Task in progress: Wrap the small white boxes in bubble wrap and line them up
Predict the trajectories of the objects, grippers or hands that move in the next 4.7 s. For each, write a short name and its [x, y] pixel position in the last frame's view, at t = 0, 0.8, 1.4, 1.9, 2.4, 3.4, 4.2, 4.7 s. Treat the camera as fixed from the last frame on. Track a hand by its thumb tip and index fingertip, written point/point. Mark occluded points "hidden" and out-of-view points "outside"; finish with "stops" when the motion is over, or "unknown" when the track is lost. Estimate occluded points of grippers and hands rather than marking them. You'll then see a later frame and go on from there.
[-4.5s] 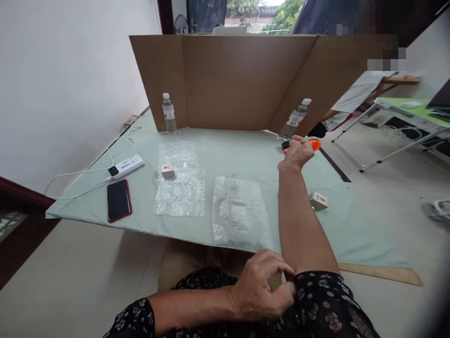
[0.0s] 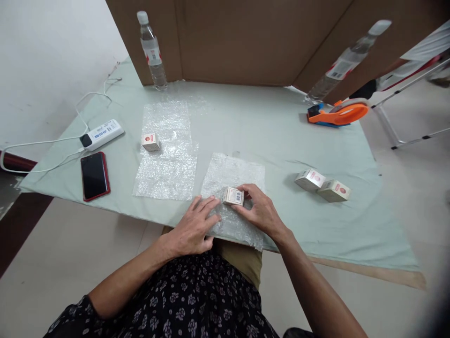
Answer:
small white box with red logo: [234, 196] [238, 196] [239, 195] [237, 194] [237, 195] [227, 197] [224, 201] [223, 200]
bubble wrap sheet: [233, 195] [237, 182] stops
left hand: [208, 232]/[220, 220] [225, 198]/[225, 190] [228, 188]/[226, 191] [227, 186]/[224, 190] [231, 192]/[227, 183] [217, 192]/[210, 186] [213, 198]/[207, 201] [212, 198]/[209, 196]
right hand: [234, 202]/[235, 191] [251, 195]/[254, 201] [250, 193]/[250, 198] [247, 191]/[250, 196] [245, 190]/[248, 194] [234, 208]/[228, 200] [230, 205]/[226, 198] [231, 205]/[225, 198]

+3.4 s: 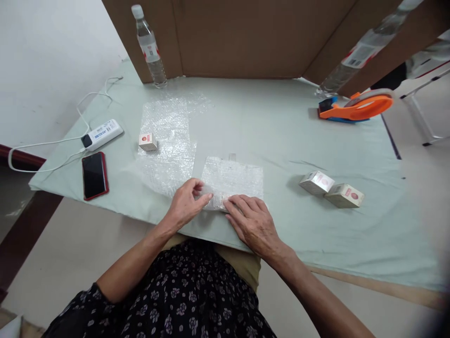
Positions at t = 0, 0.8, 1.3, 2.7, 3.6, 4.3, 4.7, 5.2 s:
small white box with red logo: [220, 202] [216, 205] [216, 204] [223, 205] [236, 206] [229, 202] [224, 199] [232, 205]
bubble wrap sheet: [231, 185] [231, 185] [230, 185] [239, 185] [242, 189] [229, 184] [227, 183] [231, 188]
left hand: [211, 195]/[205, 189] [208, 201]/[201, 205] [206, 201]/[204, 199] [216, 212]/[228, 208] [226, 205]/[232, 202] [227, 205]/[236, 198] [228, 201]/[223, 199] [227, 203]/[226, 198]
right hand: [228, 212]/[222, 204] [225, 209]/[221, 202] [225, 209]/[220, 202] [228, 213]/[225, 209] [248, 201]/[264, 190] [231, 197]/[235, 183] [235, 199]/[226, 178] [244, 198]/[244, 194]

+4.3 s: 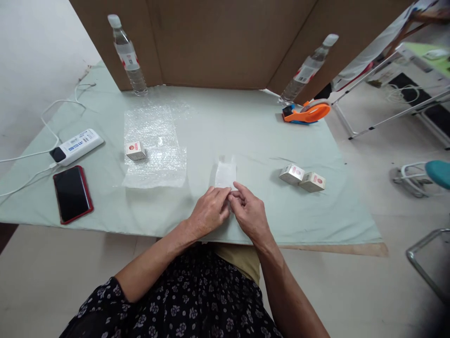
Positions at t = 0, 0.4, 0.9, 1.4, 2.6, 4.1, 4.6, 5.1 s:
small white box with red logo: [227, 200] [223, 198] [230, 202] [229, 204] [231, 201] [231, 207] stops
bubble wrap sheet: [226, 183] [224, 182] [228, 187] [229, 187] [228, 186] [232, 203] [229, 188] [226, 187]
left hand: [226, 203]/[233, 196] [227, 199]/[223, 197] [225, 201]/[224, 197] [224, 193]/[228, 195] [226, 197]/[232, 188] [222, 211]/[230, 209] stops
right hand: [230, 195]/[230, 181] [233, 196]/[221, 178] [241, 194]/[239, 191] [237, 199]/[231, 193] [224, 173]/[232, 172] [235, 196]/[231, 195] [235, 218]/[236, 209] [233, 207]/[225, 205]

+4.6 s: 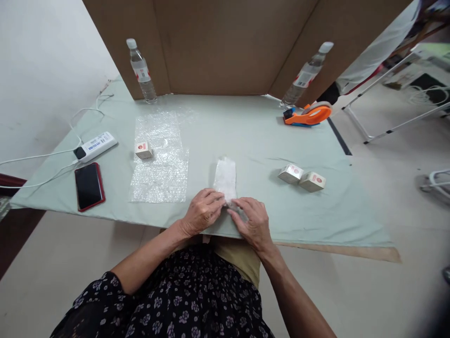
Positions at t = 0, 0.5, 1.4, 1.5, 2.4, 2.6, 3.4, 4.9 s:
small white box with red logo: [226, 203] [227, 201] [228, 199] [228, 199] [229, 202] [226, 204] [225, 203] [223, 194]
bubble wrap sheet: [226, 184] [224, 182] [226, 182] [227, 182] [229, 202] [226, 204] [225, 203] [223, 194]
left hand: [220, 205]/[227, 202] [220, 204]/[227, 205] [224, 196]/[233, 188] [224, 196]/[230, 193] [221, 195]/[226, 193] [216, 212]/[228, 194] [228, 207]/[228, 197] [222, 186]/[225, 184]
right hand: [230, 211]/[232, 204] [229, 201]/[222, 199] [234, 176]/[237, 173] [226, 173]/[232, 173] [232, 205]/[222, 196] [233, 206]/[222, 197] [229, 187]/[226, 188] [228, 188]/[225, 188]

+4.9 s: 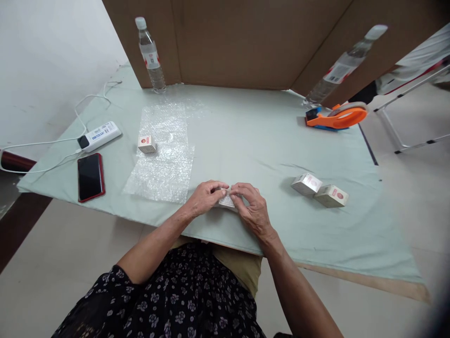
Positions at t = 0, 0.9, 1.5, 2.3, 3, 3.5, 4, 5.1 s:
small white box with red logo: [226, 200] [228, 199] [229, 199] [270, 154] [279, 140] stops
bubble wrap sheet: [226, 200] [228, 199] [229, 199] [268, 154] [278, 140] stops
small white box with red logo: [147, 145] [147, 145] [147, 145] [147, 145] [147, 145] [147, 142] [175, 151] [232, 168]
left hand: [226, 191]/[229, 188] [225, 190]/[230, 188] [224, 191]/[231, 189] [235, 194]/[234, 175] [188, 180]/[193, 169] [156, 179]/[155, 171] [154, 181]/[154, 174] unknown
right hand: [233, 194]/[228, 194] [237, 202]/[230, 190] [243, 203]/[241, 183] [269, 161]/[272, 142] [267, 135]/[272, 122] [154, 150]/[148, 133] [179, 159]/[176, 145] [234, 176]/[236, 163]

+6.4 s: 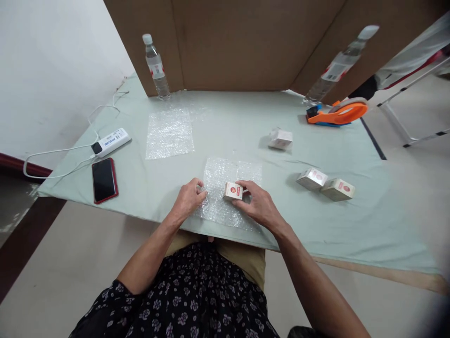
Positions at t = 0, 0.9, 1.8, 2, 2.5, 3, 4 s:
bubble wrap sheet: [229, 192] [230, 192] [233, 179] [234, 179] [234, 180] stops
left hand: [205, 194]/[204, 188] [219, 213]/[222, 214] [229, 192]/[227, 195] [230, 190]/[227, 195] [229, 190]/[227, 195] [228, 190]/[225, 193] [211, 194]/[200, 190]
right hand: [235, 199]/[233, 185] [232, 201]/[230, 185] [242, 195]/[243, 198] [241, 193]/[242, 197] [241, 193]/[242, 197] [254, 194]/[252, 192] [228, 196]/[226, 193]

